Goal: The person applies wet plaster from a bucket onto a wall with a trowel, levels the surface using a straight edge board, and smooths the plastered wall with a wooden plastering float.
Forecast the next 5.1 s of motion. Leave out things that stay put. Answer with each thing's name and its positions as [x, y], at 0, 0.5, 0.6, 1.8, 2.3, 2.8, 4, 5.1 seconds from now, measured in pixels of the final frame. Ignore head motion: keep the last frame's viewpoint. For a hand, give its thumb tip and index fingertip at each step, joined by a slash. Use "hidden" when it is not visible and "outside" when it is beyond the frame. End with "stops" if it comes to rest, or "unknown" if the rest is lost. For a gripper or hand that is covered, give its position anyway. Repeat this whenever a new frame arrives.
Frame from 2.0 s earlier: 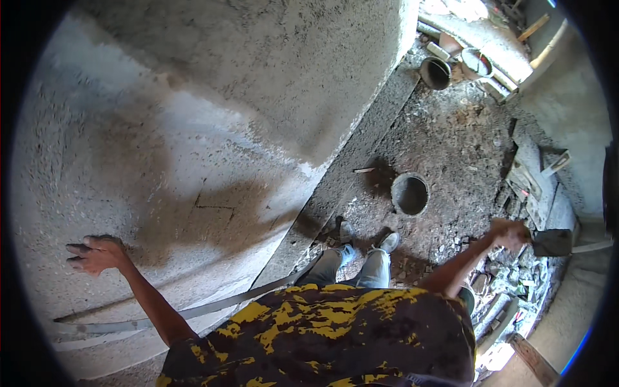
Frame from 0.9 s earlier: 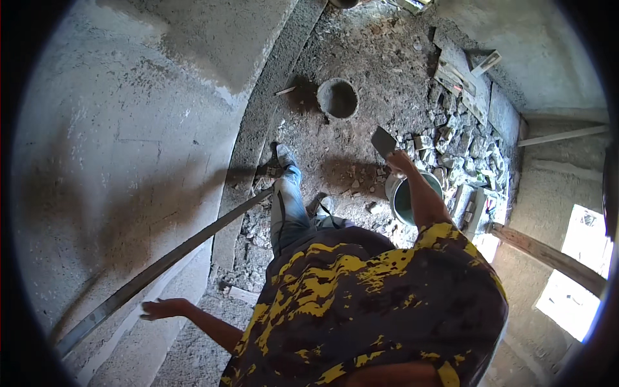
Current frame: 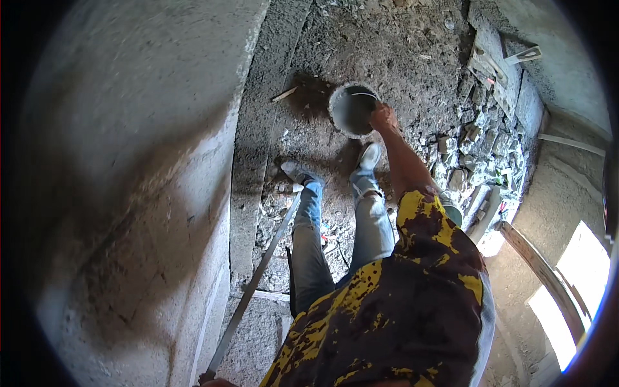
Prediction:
steel trowel with wooden handle: [365, 113] [371, 110] hidden hidden [440, 38] [440, 38] [440, 38] hidden
long straight edge board: [254, 281] [254, 281] [254, 281] [267, 384] [355, 292] [359, 38] [276, 57] [254, 43]
left hand: [188, 379]/[192, 372] [174, 331]/[178, 329] [173, 321]/[177, 319] outside unknown
right hand: [372, 113]/[374, 105] [356, 118]/[355, 114] [367, 111]/[365, 106] [368, 18]/[367, 21] [387, 19]/[387, 33] outside outside outside

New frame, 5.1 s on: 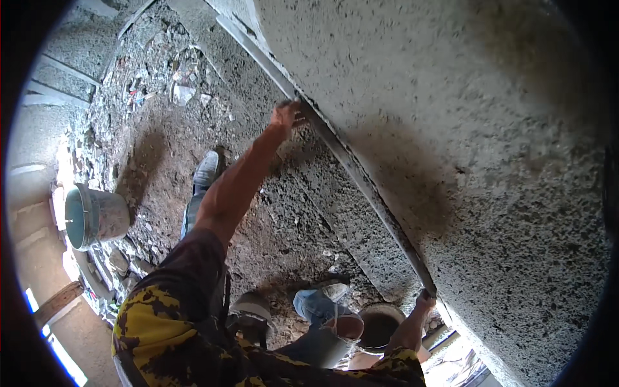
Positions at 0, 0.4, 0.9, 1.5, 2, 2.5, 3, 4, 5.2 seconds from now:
long straight edge board: [348, 164] [343, 162] [350, 159] [360, 162] [352, 163] [369, 165] [361, 160] [365, 174] [426, 249]
left hand: [299, 99]/[304, 102] [305, 96]/[309, 100] [296, 82]/[303, 90] [305, 83]/[313, 90] [293, 87]/[300, 94] [303, 81]/[311, 91] [319, 89]/[324, 95] [226, 30]/[231, 15] [275, 62]/[282, 48]
right hand: [428, 288]/[432, 292] [430, 292]/[430, 293] [435, 294]/[435, 296] [437, 298]/[439, 296] [434, 296]/[434, 291] [439, 303]/[443, 301] [440, 305]/[444, 305] [436, 282]/[433, 276] [471, 342]/[466, 333]

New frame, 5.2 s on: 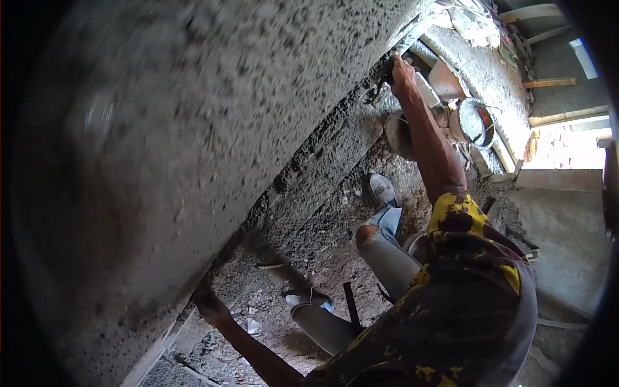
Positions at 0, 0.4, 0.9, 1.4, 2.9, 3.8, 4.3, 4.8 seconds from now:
long straight edge board: [280, 186] [253, 219] [254, 208] [271, 195] [199, 275] [200, 256] [150, 336] [230, 240]
left hand: [207, 296]/[198, 295] [185, 323]/[180, 324] [181, 326]/[176, 326] [188, 316]/[180, 313] [155, 344]/[155, 332] [150, 335]/[158, 327] [138, 376]/[133, 372] [157, 345]/[145, 347]
right hand: [390, 56]/[380, 66] [339, 114]/[334, 122] [358, 83]/[345, 95] [403, 37]/[396, 49] [384, 51]/[388, 43] [403, 26]/[396, 24] [384, 33]/[368, 22] [356, 89]/[350, 96]

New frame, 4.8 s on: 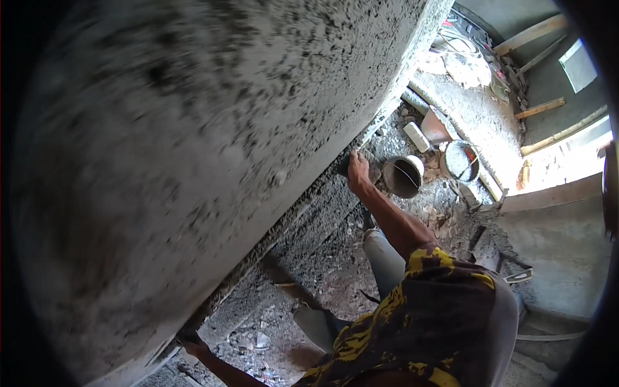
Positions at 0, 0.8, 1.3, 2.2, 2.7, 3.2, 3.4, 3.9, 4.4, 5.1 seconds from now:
long straight edge board: [266, 246] [261, 230] [254, 206] [191, 379] [145, 344] [106, 379] hidden [112, 385] hidden outside
left hand: [185, 331]/[173, 333] [176, 337]/[160, 337] [150, 348]/[129, 351] unknown
right hand: [353, 149]/[349, 154] [373, 104]/[372, 112] [417, 45]/[409, 56] [331, 241]/[322, 245] [393, 207]/[389, 212] [475, 287]/[478, 287] [437, 326]/[432, 327] [579, 294]/[570, 275] [379, 277]/[372, 268] [353, 265]/[337, 264]

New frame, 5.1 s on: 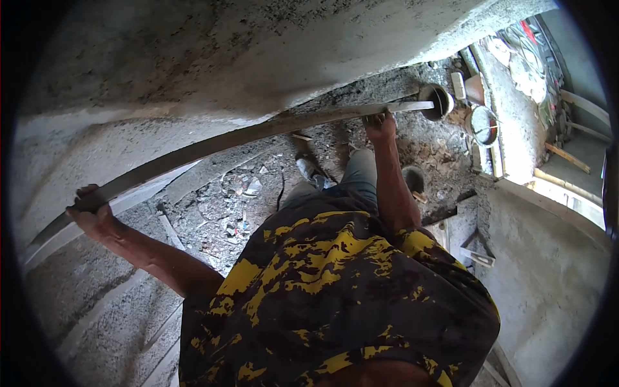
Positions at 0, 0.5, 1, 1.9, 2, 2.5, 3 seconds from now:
long straight edge board: [218, 144] [309, 116] [326, 108] [315, 82] [318, 82] [308, 84] [318, 88]
left hand: [70, 212]/[79, 195] [182, 163]/[184, 160] [279, 122]/[280, 120] [246, 105]/[249, 105] [249, 104]/[251, 104] [244, 108]/[247, 106] [263, 109]/[267, 109]
right hand: [390, 110]/[378, 106] [433, 88]/[426, 85] [424, 70]/[419, 69] [442, 39]/[444, 37] [441, 45]/[444, 44] [436, 44]/[436, 42] [436, 52]/[433, 49]

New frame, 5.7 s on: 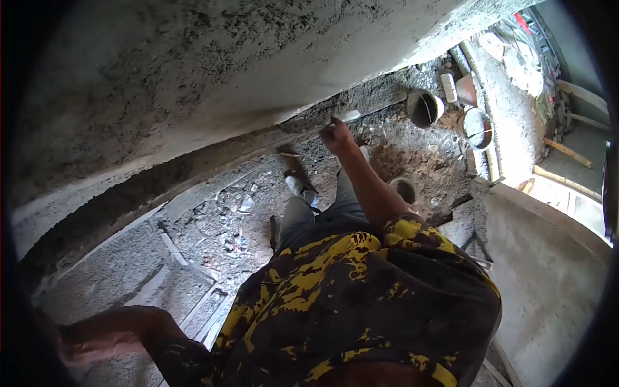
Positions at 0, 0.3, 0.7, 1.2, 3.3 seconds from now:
long straight edge board: [160, 184] [186, 82] [203, 96] [111, 231] [130, 302]
right hand: [336, 118]/[329, 117] [374, 128]/[366, 130] [464, 193]/[461, 192] [383, 180]/[387, 163] [78, 282]/[77, 274]

